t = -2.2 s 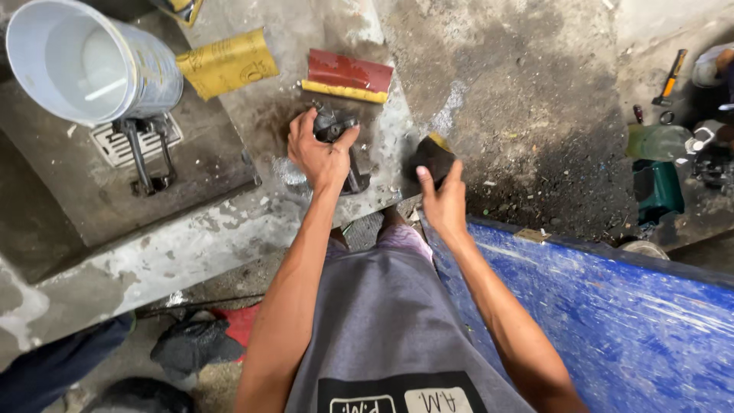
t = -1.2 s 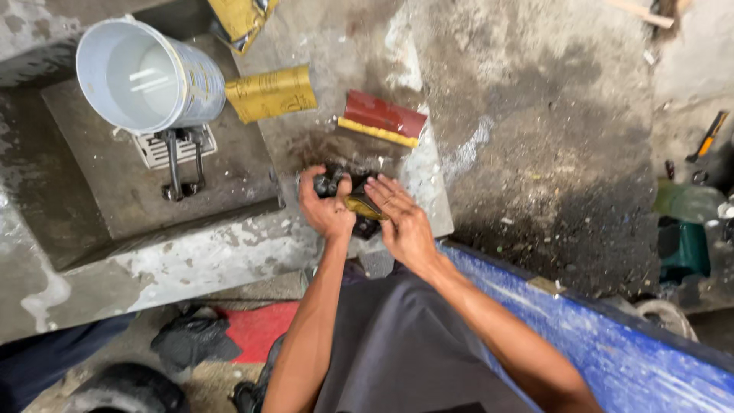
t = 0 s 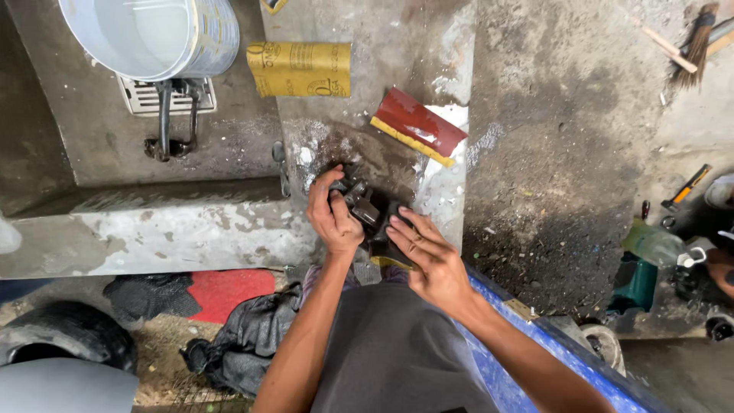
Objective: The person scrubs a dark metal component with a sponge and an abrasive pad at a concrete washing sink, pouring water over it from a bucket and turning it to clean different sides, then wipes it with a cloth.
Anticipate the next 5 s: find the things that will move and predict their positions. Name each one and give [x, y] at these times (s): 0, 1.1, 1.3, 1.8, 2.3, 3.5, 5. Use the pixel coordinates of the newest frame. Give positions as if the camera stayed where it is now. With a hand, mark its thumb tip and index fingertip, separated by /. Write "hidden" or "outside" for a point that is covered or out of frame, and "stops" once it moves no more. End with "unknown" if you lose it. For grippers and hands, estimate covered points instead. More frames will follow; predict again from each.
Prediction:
dark metal component: [364, 208] [351, 191] [362, 198] [350, 189] [355, 190] [358, 196] [351, 171]
black abrasive pad with yellow backing: [393, 243] [362, 212] [389, 223] [358, 217] [379, 212] [463, 192] [437, 197]
left hand: [333, 192]/[338, 174] [334, 188]/[336, 170] [333, 187]/[336, 169] [331, 188]/[334, 168] [335, 188]/[335, 168] [327, 168]/[315, 146] [428, 198]/[427, 186]
right hand: [403, 248]/[377, 216] [402, 233]/[379, 208] [409, 239]/[382, 210] [382, 225]/[368, 204] [397, 233]/[385, 208] [467, 190]/[445, 200] [453, 195]/[454, 183]

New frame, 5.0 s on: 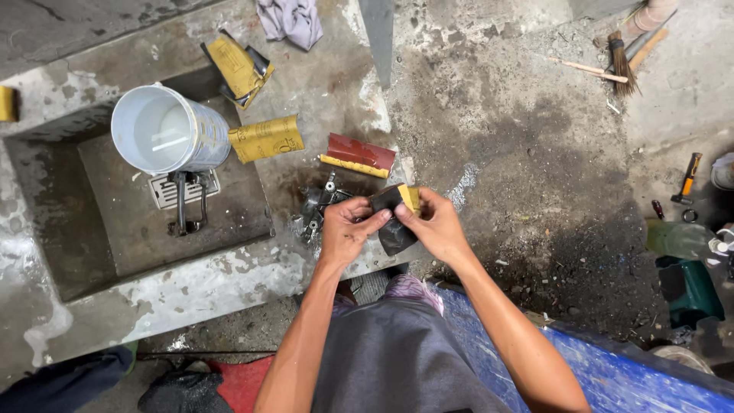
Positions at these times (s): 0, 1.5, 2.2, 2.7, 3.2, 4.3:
dark metal component: [320, 208] [334, 234] [335, 234] [332, 229] [340, 236] [344, 235]
black abrasive pad with yellow backing: [396, 213] [376, 212] [363, 214] [349, 214] [375, 216] [397, 223]
left hand: [387, 215]/[386, 207] [298, 214]/[302, 202] [304, 223]/[311, 214] stops
right hand: [405, 207]/[408, 201] [389, 219]/[385, 208] [368, 248]/[341, 228] [371, 241]/[344, 227] [379, 246]/[352, 227] [417, 234]/[388, 221]

